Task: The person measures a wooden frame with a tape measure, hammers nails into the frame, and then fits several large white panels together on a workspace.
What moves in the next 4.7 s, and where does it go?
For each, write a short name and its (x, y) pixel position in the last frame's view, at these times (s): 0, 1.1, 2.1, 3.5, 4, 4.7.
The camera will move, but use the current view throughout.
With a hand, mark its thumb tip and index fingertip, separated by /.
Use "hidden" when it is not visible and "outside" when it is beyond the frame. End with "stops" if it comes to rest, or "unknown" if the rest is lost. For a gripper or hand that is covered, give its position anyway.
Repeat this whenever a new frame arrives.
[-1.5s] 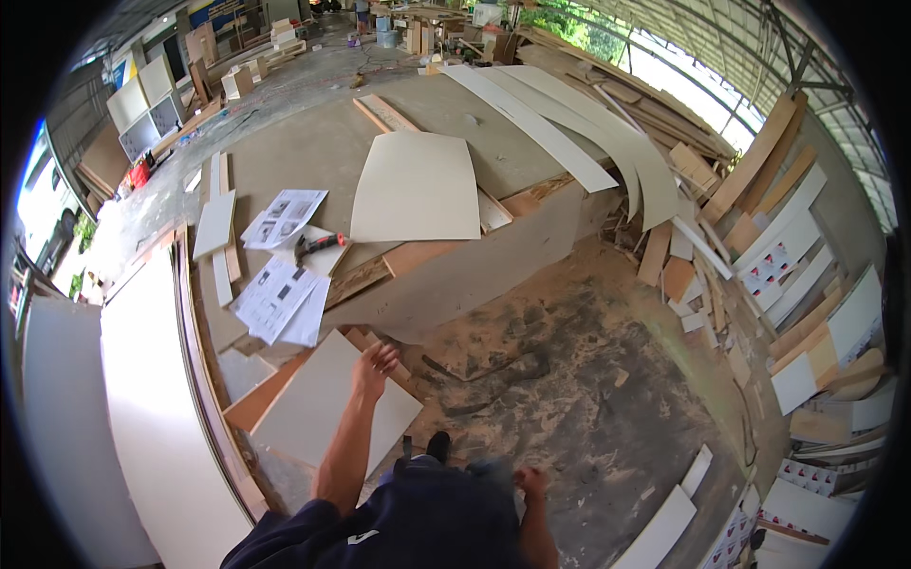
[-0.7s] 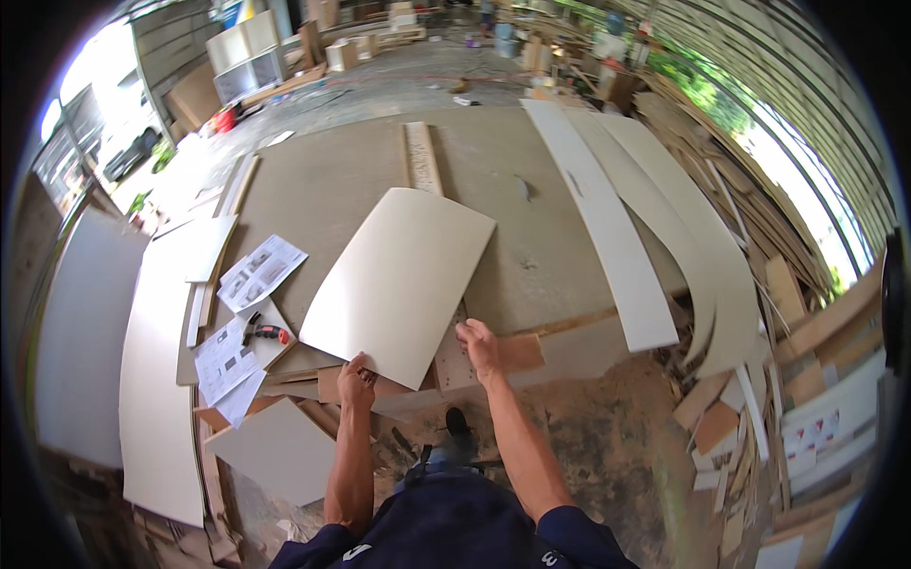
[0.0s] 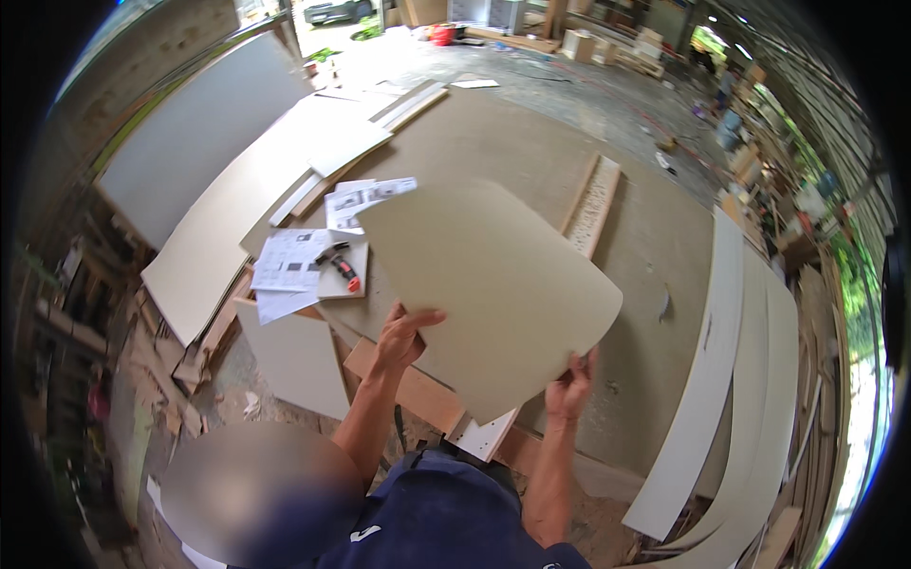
cream laminate sheet: (491, 292) (307, 182) (315, 183) stops
long wooden frame with nail holes: (591, 213) (591, 213) (544, 304) (516, 261) (539, 263) (544, 242)
black and yellow tape measure: hidden (434, 317) (568, 486) (546, 469) (594, 422) (715, 376)
left hand: (438, 309)/(437, 285) (256, 228)/(253, 223) (467, 418)/(468, 387) (475, 370)/(474, 348) (597, 423)/(597, 416) (536, 280)/(538, 281)
right hand: (578, 354)/(589, 335) (452, 372)/(469, 354) (556, 476)/(574, 477) (535, 469)/(544, 465) (583, 430)/(593, 424) (699, 390)/(701, 377)

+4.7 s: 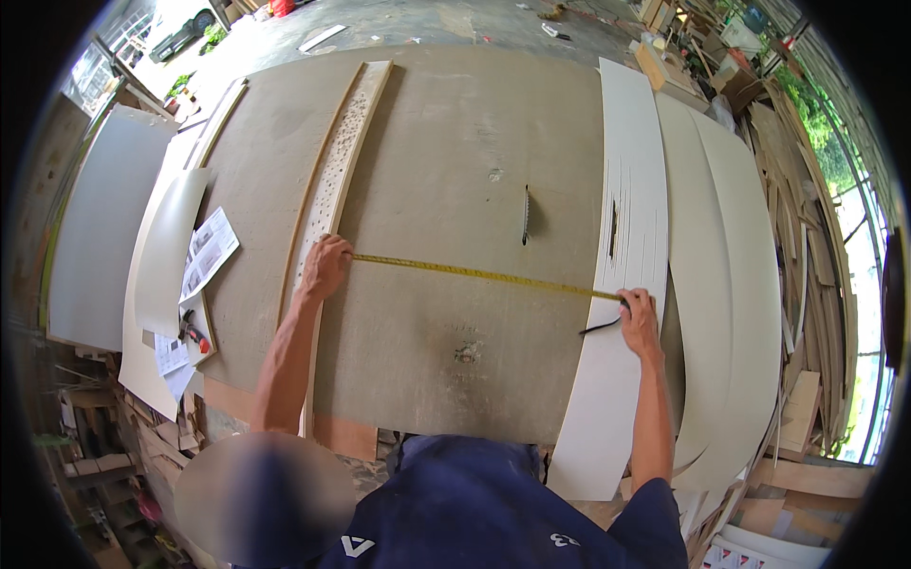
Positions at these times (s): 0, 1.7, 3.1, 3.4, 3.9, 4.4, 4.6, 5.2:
long wooden frame with nail holes: (322, 220) (315, 225) (297, 222) (291, 221) stops
black and yellow tape measure: (626, 300) (605, 244) (581, 236) (576, 235) stops
left hand: (348, 256)/(350, 255) (312, 354)/(264, 339) (291, 350)/(247, 336) (284, 348)/(243, 335) stops
right hand: (622, 310)/(620, 293) (598, 249)/(597, 242) (576, 241)/(576, 235) (570, 240)/(570, 237) (564, 240)/(563, 236) stops

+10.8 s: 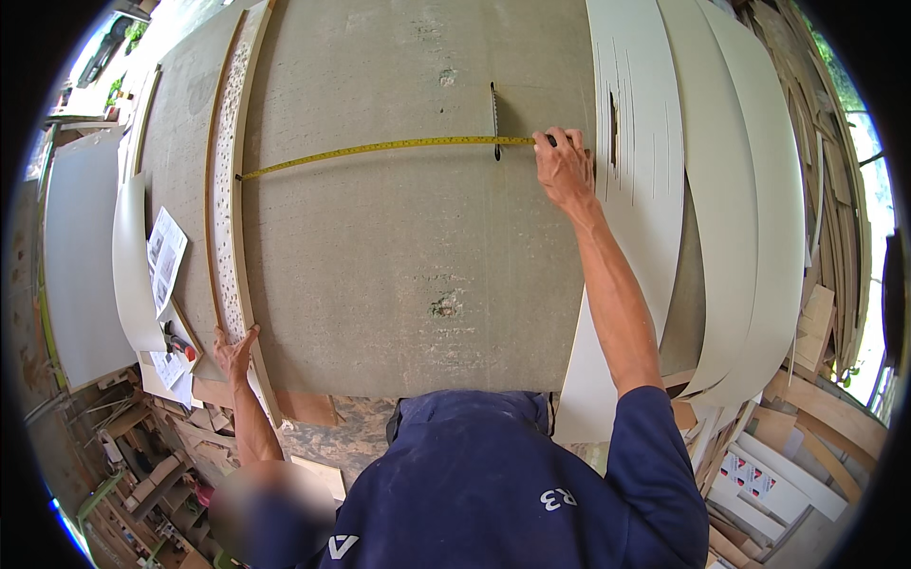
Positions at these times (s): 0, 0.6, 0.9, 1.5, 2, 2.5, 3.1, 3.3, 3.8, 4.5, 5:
long wooden frame with nail holes: (223, 196) (224, 196) (224, 197) (224, 194) (225, 191) (219, 208) (181, 272) stops
black and yellow tape measure: (548, 141) (549, 142) (548, 142) (548, 140) (548, 140) (575, 170) (229, 324) (198, 317) stops
claw hammer with black and red handle: (178, 343) (178, 343) (178, 343) (178, 343) (178, 343) (178, 343) (178, 343) (178, 343) (181, 336) (270, 363) (210, 391)

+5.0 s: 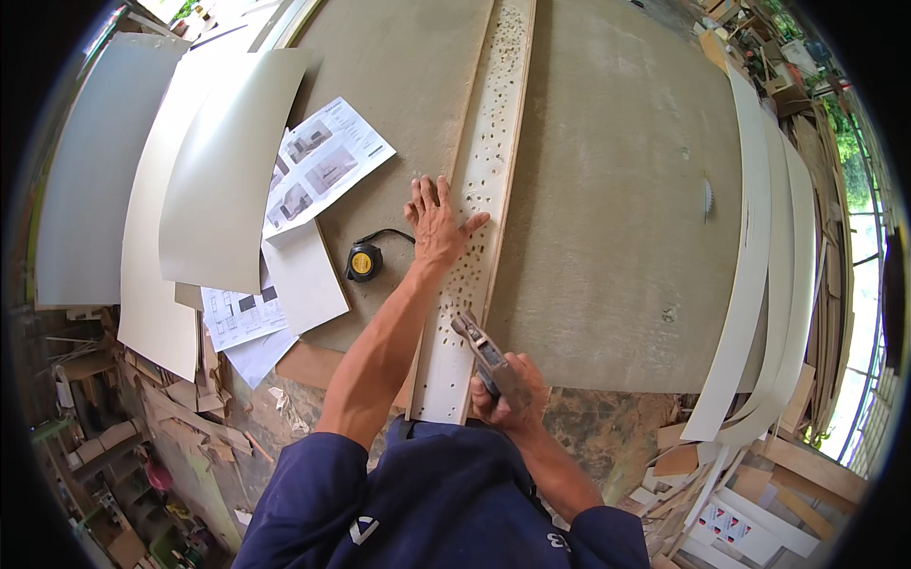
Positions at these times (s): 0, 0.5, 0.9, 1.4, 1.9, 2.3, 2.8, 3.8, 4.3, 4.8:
claw hammer with black and red handle: (487, 361) (457, 334) (458, 331) (475, 305) (520, 88) (507, 18) outside (513, 19) (522, 193) (522, 175)
left hand: (487, 217)/(439, 178) (485, 218)/(440, 179) (486, 217)/(442, 179) (483, 217)/(451, 176) (486, 222)/(469, 187) (485, 235)/(468, 199) unknown
right hand: (476, 379)/(498, 366) (463, 354)/(478, 347) (462, 353)/(480, 351) (469, 323)/(487, 339) (511, 93)/(523, 108) (503, 26)/(518, 34) (520, 2)/(528, 16) (505, 20)/(522, 39) (517, 205)/(527, 222) (508, 187)/(525, 196)

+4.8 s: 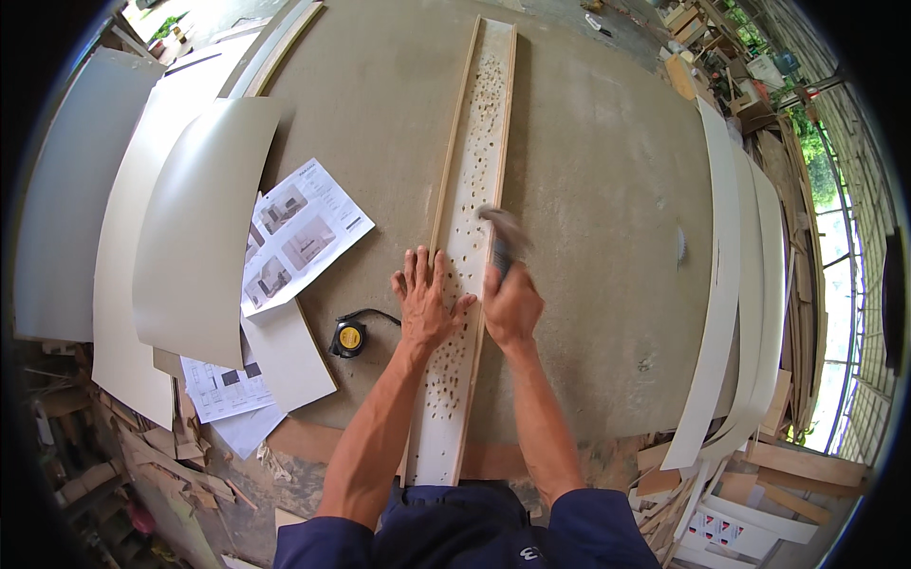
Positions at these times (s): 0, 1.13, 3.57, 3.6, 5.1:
claw hammer with black and red handle: (504, 250) (507, 338) (380, 326) stops
long white panel with saw cuts: (723, 282) (723, 282) (723, 282) (723, 282) (566, 267)
right hand: (490, 264)/(506, 270) (493, 352)/(501, 360) (596, 391)/(601, 387) (615, 394)/(621, 392) (589, 429)/(585, 426)

